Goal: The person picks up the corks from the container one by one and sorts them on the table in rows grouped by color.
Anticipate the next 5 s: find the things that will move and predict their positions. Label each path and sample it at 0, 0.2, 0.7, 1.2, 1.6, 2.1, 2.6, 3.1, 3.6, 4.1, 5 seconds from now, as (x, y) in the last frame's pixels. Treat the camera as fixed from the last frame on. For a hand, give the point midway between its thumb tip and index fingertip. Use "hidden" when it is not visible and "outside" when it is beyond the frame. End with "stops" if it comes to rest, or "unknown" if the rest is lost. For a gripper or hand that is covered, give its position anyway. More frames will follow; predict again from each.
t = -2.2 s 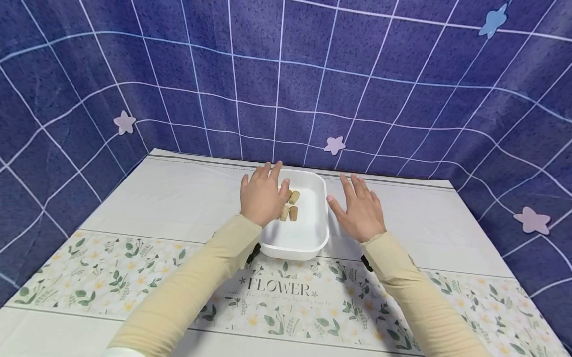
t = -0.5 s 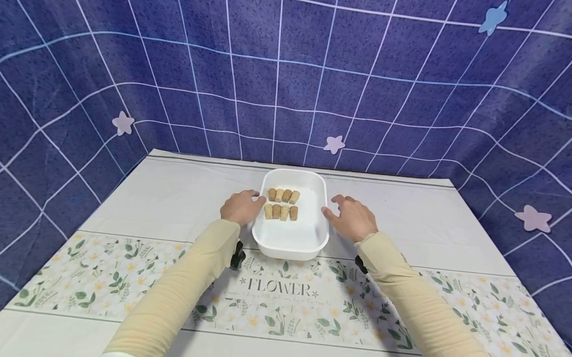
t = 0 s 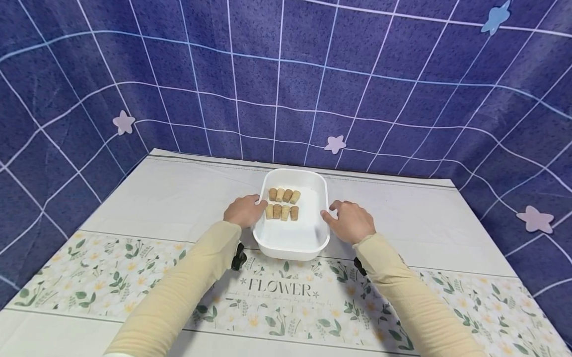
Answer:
right hand: (321, 210) (322, 210) (328, 211) (328, 211) (329, 202) (316, 190) (299, 195) (295, 206) (296, 212) (294, 216) (298, 209)

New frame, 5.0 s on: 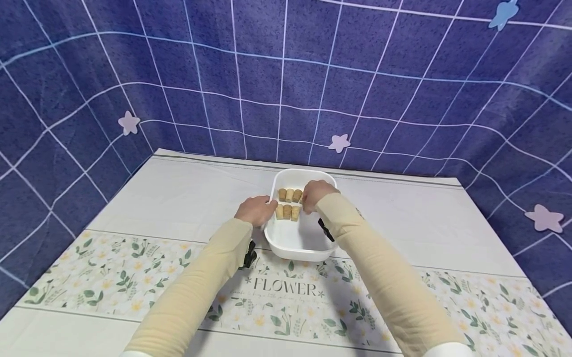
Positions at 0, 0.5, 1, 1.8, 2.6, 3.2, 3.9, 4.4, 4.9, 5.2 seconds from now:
dark brown cork: (305, 207) (313, 189) (332, 181) (352, 197) (347, 211) stops
right hand: (302, 208) (311, 194) (330, 188) (349, 203) (345, 214) (345, 212) (346, 212) (345, 211) (344, 205) (345, 197)

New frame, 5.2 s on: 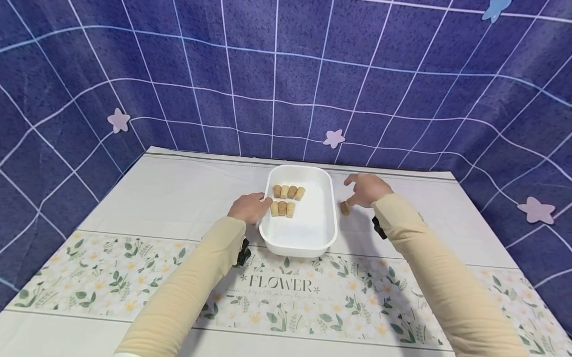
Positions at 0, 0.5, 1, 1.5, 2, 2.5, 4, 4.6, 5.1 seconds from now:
light tan cork: (290, 209) (290, 209) (290, 209) (290, 209) (290, 209) (289, 210) (299, 190) (324, 180) (341, 189)
right hand: (340, 193) (327, 184) (301, 191) (290, 200) (287, 208) (285, 210) (295, 192) (319, 180) (335, 192)

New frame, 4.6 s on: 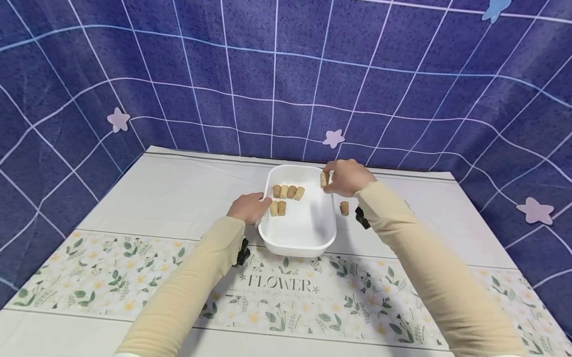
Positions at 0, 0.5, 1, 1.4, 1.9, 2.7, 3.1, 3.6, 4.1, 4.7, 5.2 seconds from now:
light tan cork: (324, 179) (340, 189) (346, 209) (348, 222) (346, 228) stops
right hand: (319, 180) (334, 192) (342, 213) (344, 225) (340, 230) (340, 231) (341, 230) (340, 230) (344, 219) (335, 198) (309, 193)

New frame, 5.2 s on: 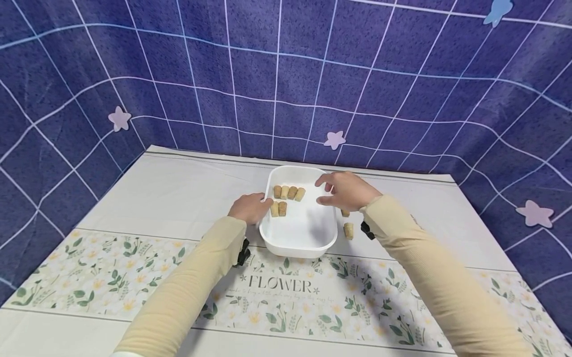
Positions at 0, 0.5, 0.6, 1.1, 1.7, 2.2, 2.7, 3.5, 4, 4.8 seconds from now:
dark brown cork: (282, 209) (282, 209) (282, 209) (282, 209) (282, 209) (282, 209) (283, 208) (286, 202) (285, 195) (303, 183)
right hand: (311, 193) (288, 195) (285, 196) (278, 202) (278, 207) (278, 210) (281, 214) (281, 208) (280, 199) (296, 186)

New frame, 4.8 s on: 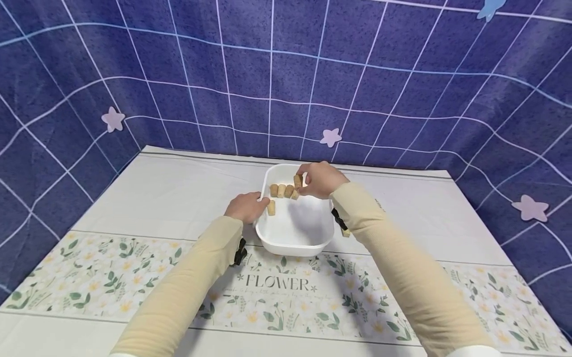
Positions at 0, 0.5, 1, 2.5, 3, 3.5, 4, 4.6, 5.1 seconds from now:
dark brown cork: (299, 181) (318, 176) (338, 175) (358, 204) (358, 207) stops
right hand: (292, 185) (312, 178) (332, 178) (353, 207) (353, 210) (353, 211) (353, 212) (352, 210) (351, 197)

